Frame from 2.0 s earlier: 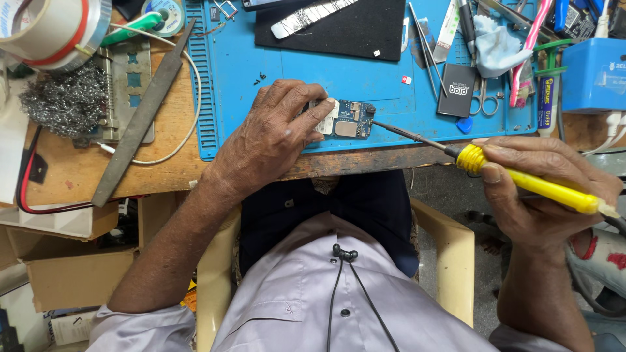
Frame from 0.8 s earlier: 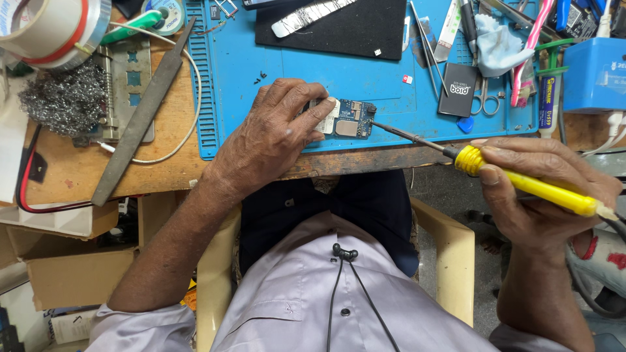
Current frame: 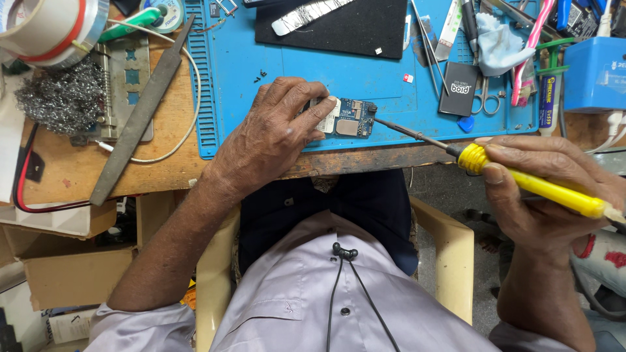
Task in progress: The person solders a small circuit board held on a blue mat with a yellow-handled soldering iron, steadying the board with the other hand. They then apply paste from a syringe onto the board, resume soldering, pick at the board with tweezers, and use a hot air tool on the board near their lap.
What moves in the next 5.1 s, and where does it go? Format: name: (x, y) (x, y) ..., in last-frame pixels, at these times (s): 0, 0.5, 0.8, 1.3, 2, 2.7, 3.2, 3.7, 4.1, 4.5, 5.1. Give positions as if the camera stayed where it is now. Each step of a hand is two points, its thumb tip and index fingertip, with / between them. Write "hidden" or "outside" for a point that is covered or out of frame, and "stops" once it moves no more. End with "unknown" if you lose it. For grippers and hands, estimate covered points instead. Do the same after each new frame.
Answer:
yellow-handled soldering iron: (487, 165) (494, 141) outside (606, 250) (596, 233) (498, 219) (480, 218) (487, 218) stops
small phone circuit board: (338, 116) (342, 99) (329, 144) (297, 131) (303, 136) (345, 151) (345, 153) stops
left hand: (321, 141)/(335, 101) (321, 126)/(334, 86) (307, 167)/(323, 139) (279, 149)/(292, 118) (282, 150)/(300, 120) (324, 166)/(342, 139) (328, 172)/(342, 144) stops
right hand: (491, 155)/(498, 147) (505, 128)/(514, 118) outside (625, 277)/(618, 257) outside/(619, 239) (499, 213)/(511, 204) (472, 208)/(486, 199) (479, 206)/(491, 199) (480, 208)/(493, 201) (483, 208)/(494, 200) (487, 206)/(498, 197)

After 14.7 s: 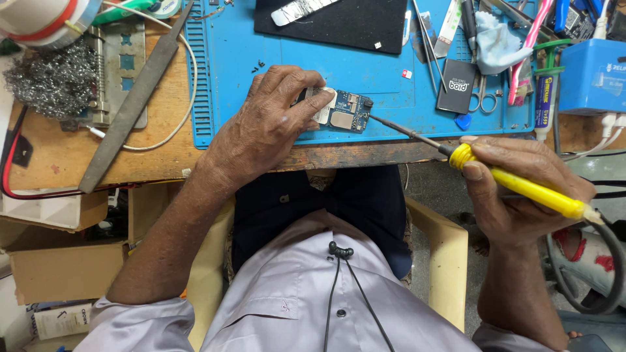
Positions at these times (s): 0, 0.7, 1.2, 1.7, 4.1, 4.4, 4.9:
yellow-handled soldering iron: (475, 163) (470, 166) (472, 165) (476, 161) hidden outside outside
small phone circuit board: (334, 109) (334, 108) (334, 109) (334, 109) (334, 96) stops
pink toothbrush: (529, 41) (529, 41) (529, 41) (529, 41) (529, 41) (529, 41) (536, 25)
left hand: (315, 130)/(329, 96) (317, 129)/(331, 95) (319, 129)/(331, 95) (317, 129)/(330, 95) (316, 112)/(327, 73) (284, 116)/(287, 75) (130, 115)/(101, 91)

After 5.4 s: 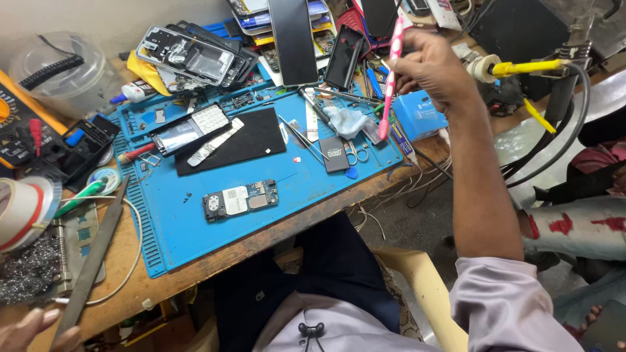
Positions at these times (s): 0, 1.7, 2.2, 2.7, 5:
pink toothbrush: (392, 70) outside outside outside (327, 191)
right hand: (388, 62)/(389, 49) outside outside outside (340, 206)/(328, 183)

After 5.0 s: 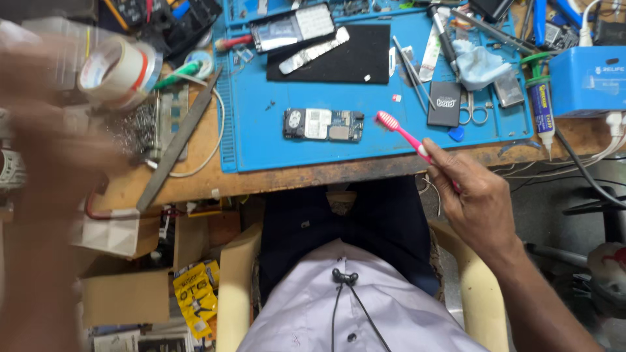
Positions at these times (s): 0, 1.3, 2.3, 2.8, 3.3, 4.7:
small phone circuit board: (323, 125) (329, 148) (326, 147) (329, 147) (329, 148) (337, 150)
pink toothbrush: (421, 149) (385, 174) (397, 188) (417, 171) (420, 172) (395, 179)
left hand: (212, 117)/(183, 53) (329, 165)/(350, 105) (328, 166)/(348, 106) (327, 167)/(346, 107) (329, 166)/(347, 106) (348, 170)/(344, 107)
right hand: (426, 170)/(425, 140) (414, 208)/(389, 174) (431, 215)/(405, 180) (430, 213)/(409, 169) (436, 203)/(411, 165) (409, 213)/(403, 174)

